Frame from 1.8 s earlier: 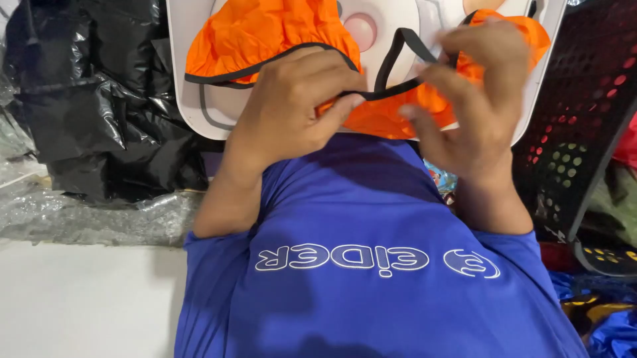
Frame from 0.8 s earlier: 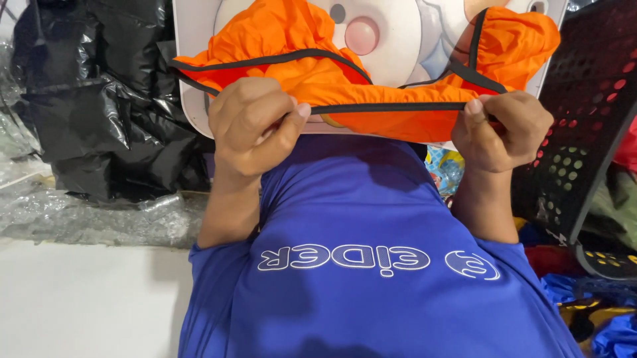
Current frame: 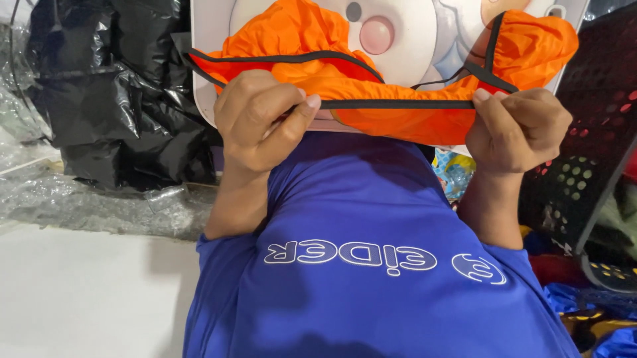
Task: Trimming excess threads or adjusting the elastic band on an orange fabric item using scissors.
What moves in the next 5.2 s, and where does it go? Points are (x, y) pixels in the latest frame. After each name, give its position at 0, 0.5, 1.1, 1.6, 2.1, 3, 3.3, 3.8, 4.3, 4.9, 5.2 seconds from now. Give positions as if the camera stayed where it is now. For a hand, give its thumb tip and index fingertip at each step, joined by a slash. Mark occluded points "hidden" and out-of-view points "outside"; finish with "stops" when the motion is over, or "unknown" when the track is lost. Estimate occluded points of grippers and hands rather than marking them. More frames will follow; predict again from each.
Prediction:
orange fabric cover with black elastic trim: (386, 95) (400, 111) (397, 114) (379, 95) (412, 93) (419, 103) (417, 113) (411, 114) (413, 115) (417, 107) (399, 115)
left hand: (309, 91)/(301, 101) (333, 94)/(332, 105) (328, 111)/(357, 102) (351, 109)/(365, 94) (296, 94)/(296, 116) (341, 100)/(324, 92) (306, 90)/(290, 113) (271, 76)/(289, 111) (266, 87)/(287, 103) (328, 103)/(343, 99) (344, 103)/(353, 92)
right hand: (499, 84)/(485, 94) (483, 93)/(478, 98) (472, 84)/(469, 90) (378, 105)/(386, 95) (488, 95)/(479, 106) (492, 81)/(486, 75) (498, 84)/(499, 87) (511, 77)/(506, 80) (501, 82)/(500, 82) (442, 98)/(462, 49) (412, 76)/(424, 87)

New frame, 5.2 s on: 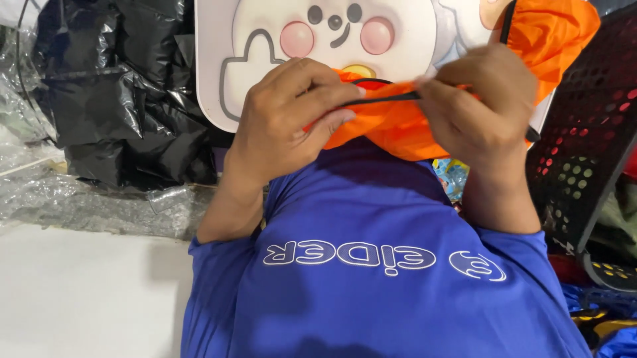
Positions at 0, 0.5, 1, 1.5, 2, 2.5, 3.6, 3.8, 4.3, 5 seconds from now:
orange fabric cover with black elastic trim: (403, 114) (428, 106) (430, 105) (424, 119) (417, 119) (385, 118) (400, 99) (403, 92) (399, 93) (396, 108)
left hand: (349, 102)/(358, 91) (331, 94)/(328, 107) (317, 107)/(317, 125) (333, 105)/(328, 109) (300, 106)/(304, 113) (297, 114)/(312, 109) (320, 101)/(317, 111) (316, 92)/(312, 115) (291, 93)/(310, 121) (329, 102)/(316, 116)
right hand: (416, 76)/(428, 87) (528, 73)/(507, 88) (530, 91)/(519, 93) (464, 82)/(462, 82) (485, 85)/(474, 87) (446, 56)/(435, 56) (488, 72)/(480, 73) (508, 99)/(497, 101) (512, 105)/(506, 105) (512, 94)/(497, 95)

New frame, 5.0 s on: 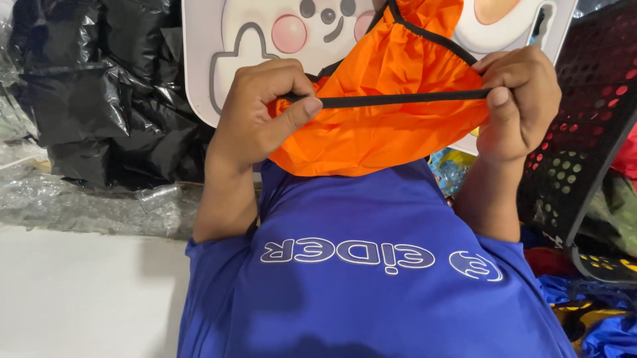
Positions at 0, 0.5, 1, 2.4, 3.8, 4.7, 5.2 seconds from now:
orange fabric cover with black elastic trim: (388, 104) (381, 106) (378, 102) (346, 89) (348, 94) (354, 104) (354, 103)
left hand: (320, 99)/(306, 113) (292, 89)/(315, 105) (322, 103)/(346, 101) (284, 93)/(283, 112) (289, 106)/(322, 87) (336, 109)/(352, 64) (346, 98)/(318, 83)
right hand: (504, 90)/(488, 91) (513, 80)/(499, 82) (486, 57)/(481, 50) (524, 104)/(513, 106) (496, 68)/(492, 73) (374, 89)/(381, 92) (396, 84)/(398, 90)

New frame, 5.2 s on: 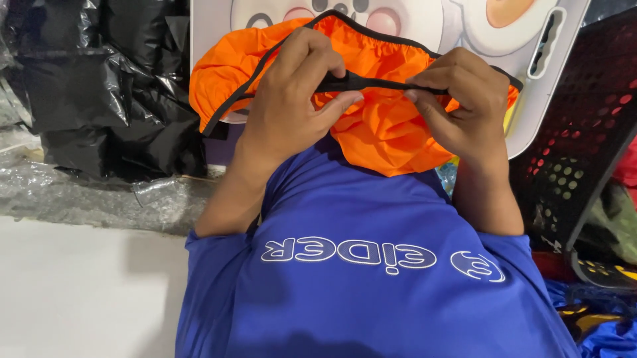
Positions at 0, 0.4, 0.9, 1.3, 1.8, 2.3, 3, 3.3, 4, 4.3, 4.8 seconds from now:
orange fabric cover with black elastic trim: (368, 99) (376, 94) (382, 85) (378, 80) (377, 81) (378, 81) (386, 109) (386, 102) (389, 98) (394, 96) (406, 95)
left hand: (360, 94)/(334, 77) (365, 79)/(352, 80) (356, 95)/(349, 119) (343, 98)/(352, 127) (358, 101)/(354, 127) (344, 84)/(351, 108) (379, 91)/(368, 102) (377, 72)/(368, 84) (385, 72)/(389, 74) (388, 71)/(389, 76) (389, 68)/(394, 65)
right hand: (411, 81)/(413, 88) (423, 74)/(431, 76) (466, 88)/(451, 97) (481, 102)/(469, 111) (486, 97)/(470, 107) (494, 87)/(478, 96) (446, 66)/(444, 79) (420, 60)/(422, 64) (407, 60)/(407, 68) (424, 55)/(422, 65) (494, 47)/(482, 58)

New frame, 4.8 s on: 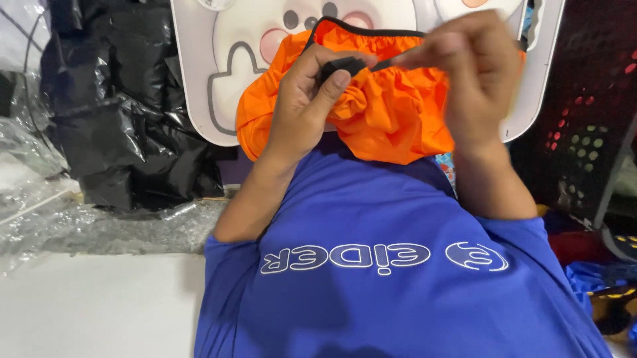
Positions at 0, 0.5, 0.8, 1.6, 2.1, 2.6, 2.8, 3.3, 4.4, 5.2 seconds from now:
orange fabric cover with black elastic trim: (373, 94) (418, 78) (415, 69) (401, 74) (383, 75) (371, 76) (357, 70) (344, 67) (341, 79) (348, 83)
pink-handled scissors: hidden hidden hidden hidden hidden (574, 47) (625, 18) (516, 12) (580, 41) (434, 95)
left hand: (347, 72)/(356, 67) (330, 59)/(320, 47) (322, 53)/(317, 43) (338, 57)/(336, 47) (339, 56)/(336, 46) (328, 56)/(324, 45) (315, 49)/(313, 38) (314, 47)/(313, 39) (320, 54)/(320, 42) (345, 71)/(329, 42)
right hand: (451, 32)/(445, 44) (604, 50)/(601, 42) (554, 68)/(550, 57) (516, 95)/(519, 81) (529, 66)/(535, 49) (574, 70)/(578, 63) (628, 59)/outside (556, 55)/(557, 44) (518, 89)/(549, 67) (426, 143)/(453, 113)

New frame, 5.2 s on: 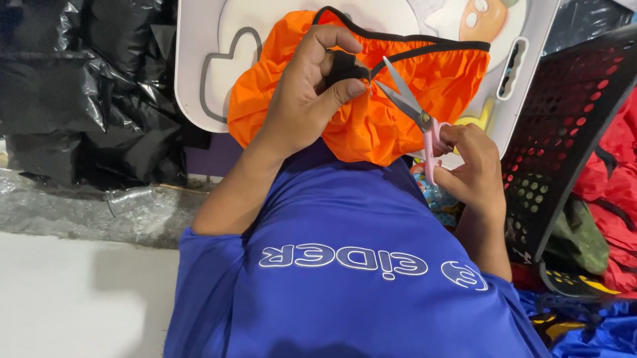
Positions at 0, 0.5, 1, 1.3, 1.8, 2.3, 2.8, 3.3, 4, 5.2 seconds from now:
orange fabric cover with black elastic trim: (363, 94) (361, 97) (360, 99) (360, 99) (351, 78) (349, 78) (361, 88) (368, 98) (376, 98) (378, 83)
pink-handled scissors: (425, 123) (423, 124) (420, 127) (443, 123) (422, 129) (418, 130) (479, 88) (468, 68) (434, 58) (423, 128)
left hand: (364, 83)/(353, 51) (366, 86)/(352, 60) (366, 89)/(351, 66) (363, 90)/(349, 64) (363, 88)/(346, 63) (360, 88)/(341, 64) (385, 111)/(359, 75) (395, 124)/(359, 81) (382, 110)/(379, 106) (373, 91)/(368, 87)
right hand: (411, 166)/(439, 143) (419, 146)/(439, 146) (422, 155)/(433, 146) (422, 172)/(444, 143) (423, 163)/(435, 152) (409, 163)/(429, 152) (416, 139)/(450, 119) (411, 114)/(438, 102) (391, 97)/(416, 87) (424, 162)/(445, 154)

